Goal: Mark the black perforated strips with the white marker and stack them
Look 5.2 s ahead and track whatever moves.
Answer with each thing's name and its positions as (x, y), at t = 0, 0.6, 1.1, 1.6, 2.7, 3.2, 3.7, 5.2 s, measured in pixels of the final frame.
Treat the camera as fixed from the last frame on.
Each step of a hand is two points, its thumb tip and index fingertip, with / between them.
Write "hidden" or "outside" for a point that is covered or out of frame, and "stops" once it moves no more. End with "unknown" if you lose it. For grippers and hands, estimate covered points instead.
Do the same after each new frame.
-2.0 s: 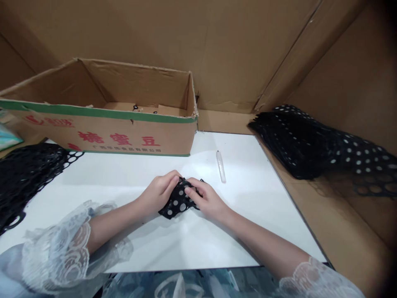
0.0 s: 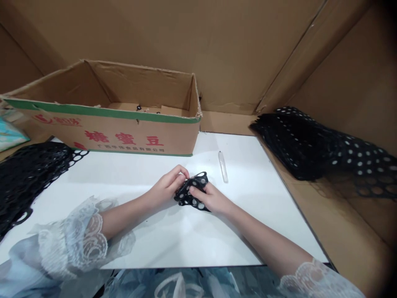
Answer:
black perforated strip: (191, 191) (191, 189) (194, 184) (196, 185) (193, 187) (196, 191) (195, 185) (186, 192)
left hand: (185, 176)/(188, 181) (182, 171)/(183, 178) (175, 175)/(181, 174) (183, 185)/(185, 182) (141, 87)/(136, 80) (190, 186)/(189, 189) (165, 151)/(166, 161) (139, 85)/(136, 85)

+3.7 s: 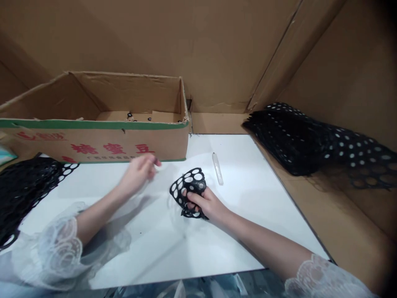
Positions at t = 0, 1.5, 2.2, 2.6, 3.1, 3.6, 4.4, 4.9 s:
black perforated strip: (189, 190) (180, 199) (181, 204) (180, 204) (177, 200) (179, 208) (133, 196) outside
left hand: (155, 158)/(158, 169) (122, 95)/(120, 94) (185, 186)/(186, 184) (183, 177)/(184, 183) (111, 89)/(112, 82) (184, 197)/(181, 196) (60, 194)/(76, 189) outside
right hand: (185, 191)/(183, 197) (187, 187)/(183, 192) (186, 189)/(183, 195) (187, 187)/(182, 194) (186, 191)/(179, 196) (184, 199)/(183, 201) (190, 183)/(197, 179) (60, 143)/(52, 152)

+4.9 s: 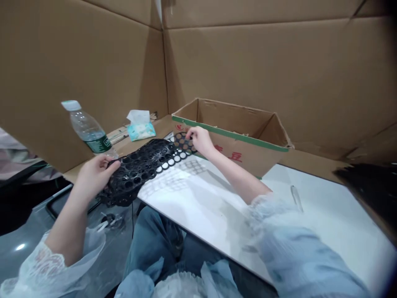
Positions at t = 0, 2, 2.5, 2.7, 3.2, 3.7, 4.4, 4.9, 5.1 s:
black perforated strip: hidden outside hidden outside (272, 224) (268, 234) (245, 207) (240, 205) (238, 205)
white marker: (297, 199) (297, 199) (297, 199) (297, 199) (297, 199) (297, 199) (304, 198) (316, 212) (307, 214)
right hand: (195, 136)/(187, 139) outside unknown

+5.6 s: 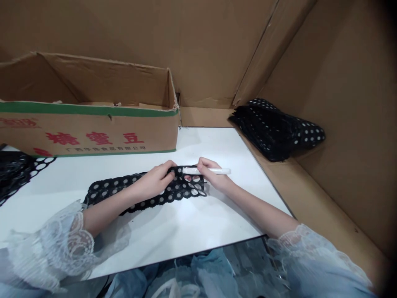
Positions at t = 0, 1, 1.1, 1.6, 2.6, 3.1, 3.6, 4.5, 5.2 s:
white marker: (206, 171) (206, 171) (206, 171) (205, 172) (208, 172) (206, 174) (200, 173) (204, 173) (199, 178)
left hand: (174, 173)/(178, 172) (176, 175)/(177, 171) (176, 174)/(177, 170) (175, 175)/(178, 168) (176, 173)/(172, 179) (176, 174)/(173, 179) (173, 172)/(170, 176) (179, 177)/(177, 178) (174, 174)/(167, 173)
right hand: (197, 165)/(202, 171) (198, 165)/(204, 171) (197, 165)/(204, 171) (197, 166)/(202, 172) (197, 167)/(203, 173) (195, 167)/(201, 175) (190, 165)/(196, 171) (193, 170)/(201, 173) (191, 171)/(194, 176)

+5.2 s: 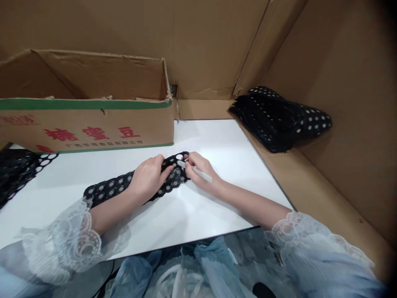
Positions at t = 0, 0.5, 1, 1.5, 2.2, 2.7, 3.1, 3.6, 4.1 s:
white marker: (196, 171) (205, 166) (206, 167) (205, 167) (208, 173) (208, 168) (205, 176) (201, 180) (194, 172)
left hand: (172, 166)/(165, 166) (147, 156)/(149, 148) (142, 158)/(151, 152) (148, 160)/(157, 156) (169, 178)/(163, 168) (170, 178)/(164, 180) (169, 178)/(163, 182) (175, 179)/(170, 184) (172, 173)/(168, 177)
right hand: (188, 163)/(191, 169) (195, 160)/(189, 166) (195, 160)/(189, 169) (193, 170)/(196, 168) (193, 177)/(197, 175) (191, 171)/(197, 173) (188, 177)/(193, 176) (185, 180)/(189, 178) (182, 166)/(184, 168)

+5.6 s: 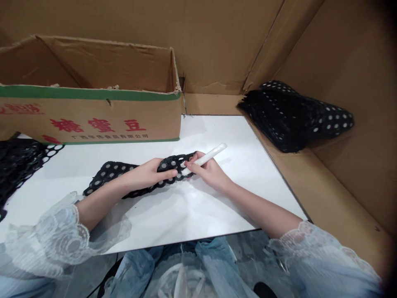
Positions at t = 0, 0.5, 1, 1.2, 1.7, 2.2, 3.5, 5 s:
white marker: (205, 159) (206, 158) (196, 163) (196, 160) (208, 151) (205, 153) (206, 164) (203, 164)
left hand: (178, 173)/(175, 175) (178, 176)/(172, 176) (181, 173)/(175, 177) (181, 171)/(176, 174) (178, 166)/(175, 166) (174, 162)/(168, 171) (178, 169)/(169, 170) (177, 175)/(169, 172)
right hand: (185, 163)/(194, 164) (185, 164)/(192, 168) (184, 166)/(188, 171) (185, 162)/(188, 167) (194, 156)/(200, 160) (185, 157)/(192, 159) (184, 164)/(193, 174) (183, 166)/(192, 174)

